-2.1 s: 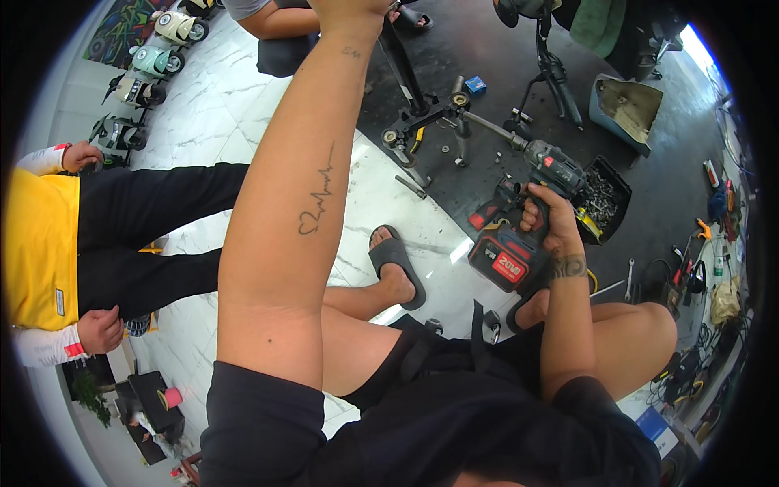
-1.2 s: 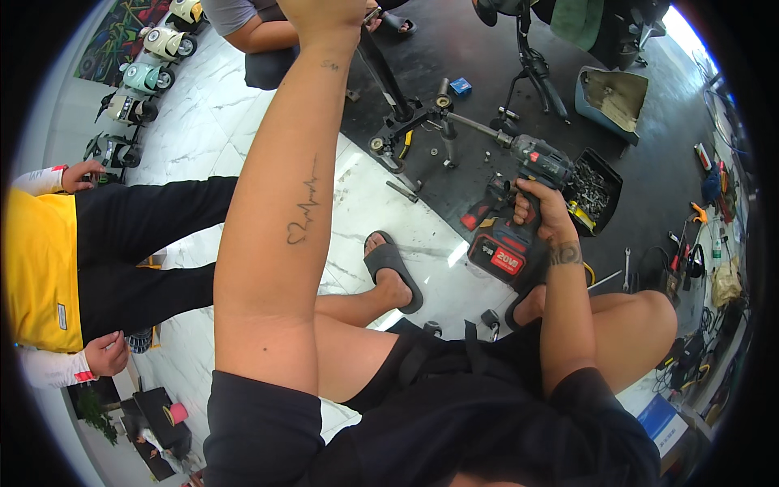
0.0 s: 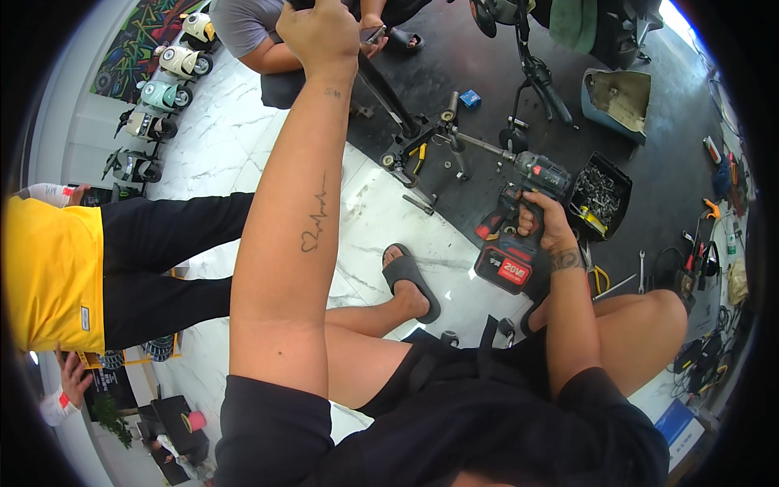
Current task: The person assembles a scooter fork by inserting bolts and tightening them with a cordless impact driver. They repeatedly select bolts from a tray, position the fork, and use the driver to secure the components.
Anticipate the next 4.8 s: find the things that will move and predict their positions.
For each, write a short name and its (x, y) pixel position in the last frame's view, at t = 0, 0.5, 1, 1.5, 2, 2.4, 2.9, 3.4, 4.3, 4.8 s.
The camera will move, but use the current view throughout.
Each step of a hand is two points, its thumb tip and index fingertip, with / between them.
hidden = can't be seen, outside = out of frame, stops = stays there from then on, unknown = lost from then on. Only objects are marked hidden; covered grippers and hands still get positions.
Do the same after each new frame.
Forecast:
black scooter fork: (405, 122) (404, 123) (405, 126) (403, 123) (410, 125) (414, 123) (417, 120) (403, 130) (362, 143) (363, 142)
cordless impact driver with long socket: (536, 200) (540, 195) (538, 195) (544, 206) (523, 240) (509, 246) (509, 263) stops
left hand: (326, 4)/outside outside outside outside outside outside outside/(296, 10) (252, 3)/(256, 26) (224, 0)/(232, 23) outside/(237, 21)
right hand: (528, 192)/(520, 197) (527, 191)/(523, 194) (527, 188)/(525, 195) (531, 199)/(528, 202) (508, 238)/(522, 239) (498, 255)/(515, 250) (612, 102)/(617, 100) (593, 201)/(598, 194) (594, 207)/(598, 201) (609, 192)/(605, 190)

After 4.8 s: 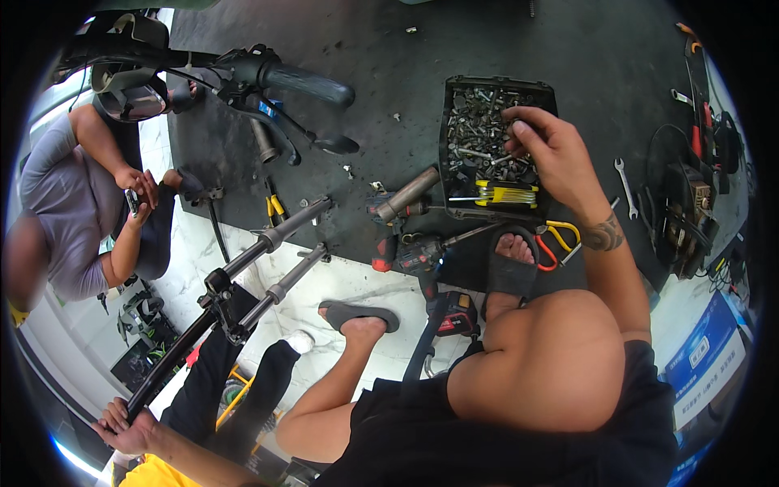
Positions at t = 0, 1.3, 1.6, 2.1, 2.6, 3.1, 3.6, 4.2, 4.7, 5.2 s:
black scooter fork: (209, 317) (212, 312) (183, 367) (188, 388) (221, 395) (227, 401) (223, 412) (221, 415) (219, 420) (218, 423)
small metal bolt: hidden hidden hidden (254, 354) (307, 310) (286, 319) (286, 320) (286, 321) (284, 320) (288, 313)
left hand: (92, 423)/(109, 427) (95, 415)/(112, 423) (98, 412)/(114, 408) (80, 381)/(96, 372) (126, 416)/(138, 403) (151, 418)/(162, 408) (153, 418)/(162, 409) (151, 417)/(161, 411) (143, 417)/(151, 410) (138, 418)/(144, 410)
right hand: (513, 134)/(506, 126) (521, 115)/(521, 112) (523, 104)/(520, 100) (268, 376)/(257, 341) (309, 316)/(309, 296) (290, 326)/(287, 309) (293, 326)/(285, 313) (291, 327)/(286, 312) (289, 325)/(284, 314) (289, 318)/(302, 312)

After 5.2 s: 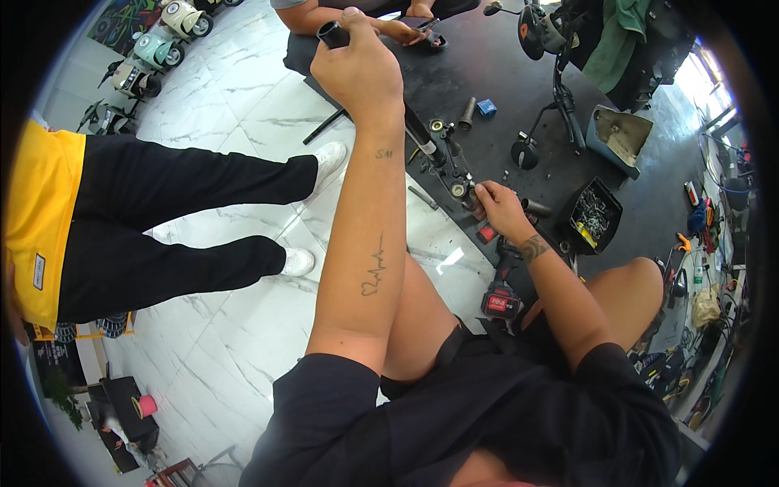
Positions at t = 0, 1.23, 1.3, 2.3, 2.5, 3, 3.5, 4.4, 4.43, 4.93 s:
black scooter fork: (432, 151) (449, 145) (446, 146) (411, 160) (406, 164) (400, 164) (400, 163) (414, 152) stops
cordless impact driver with long socket: (503, 268) (503, 268) (508, 261) (552, 260) (548, 258) (514, 262) (540, 232) (534, 244) stops
small metal bolt: (472, 186) (486, 180) (484, 182) (451, 191) (448, 194) hidden hidden hidden hidden hidden
left hand: (350, 11)/(373, 27) outside/(400, 19) outside/(382, 23) (271, 70)/(284, 86) (271, 75)/(286, 91) (271, 78)/(288, 94) (282, 68)/(299, 84) stops
right hand: (478, 188)/(476, 196) (500, 210)/(505, 227) (508, 236)/(513, 250) (529, 264)/(534, 253) (528, 270)/(530, 259) (498, 274)/(501, 269) (528, 232)/(523, 240) (524, 241)/(522, 248) stops

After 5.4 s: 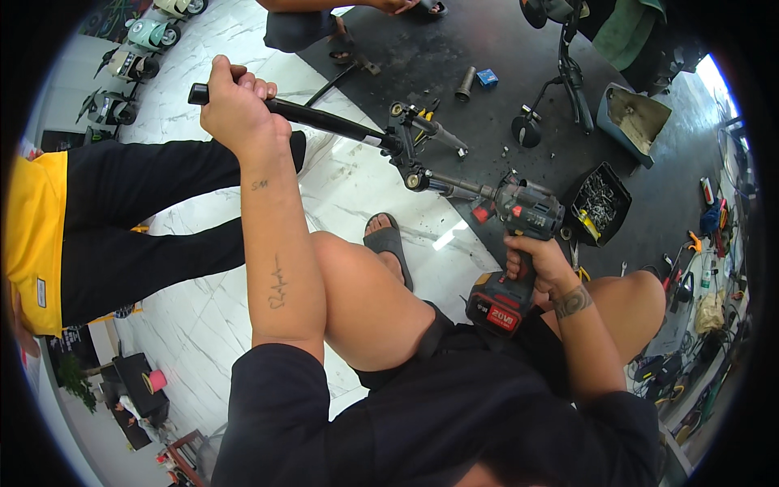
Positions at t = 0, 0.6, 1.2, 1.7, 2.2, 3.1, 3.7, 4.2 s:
black scooter fork: (381, 140) (384, 136) (387, 136) (387, 136) (384, 135) (381, 128) (374, 125) (375, 134)
cordless impact driver with long socket: (527, 236) (520, 232) (510, 253) (510, 257) (509, 250) (528, 227) (522, 236) (544, 229)
left hand: (225, 62)/(240, 77) (210, 68)/(226, 81) (203, 74)/(215, 89) (203, 76)/(214, 89) (206, 75)/(216, 90) (221, 61)/(234, 74) (227, 55)/(244, 66) (239, 32)/(259, 43)
right hand: (508, 241)/(508, 240) (498, 248)/(503, 247) (498, 265)/(496, 248) (500, 264)/(499, 243) (508, 264)/(503, 240) (516, 240)/(517, 225) (518, 250)/(511, 233) (528, 247)/(529, 237)

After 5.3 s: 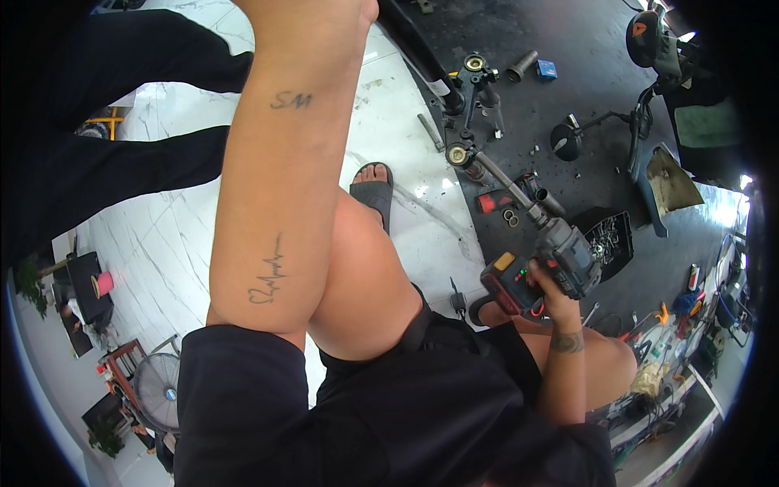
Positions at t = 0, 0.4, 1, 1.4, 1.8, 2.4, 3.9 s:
black scooter fork: (447, 94) (453, 94) (454, 92) (448, 91) (470, 93) (620, 114) (574, 97)
cordless impact driver with long socket: (557, 261) (559, 261) (560, 257) (575, 256) (539, 212) (548, 226) (548, 226)
right hand: (532, 266)/(532, 263) (529, 270)/(531, 259) (535, 261)/(540, 246) (550, 260)/(556, 244) (532, 231)/(552, 207) (595, 184)/(597, 178) (617, 7)/(612, 22)

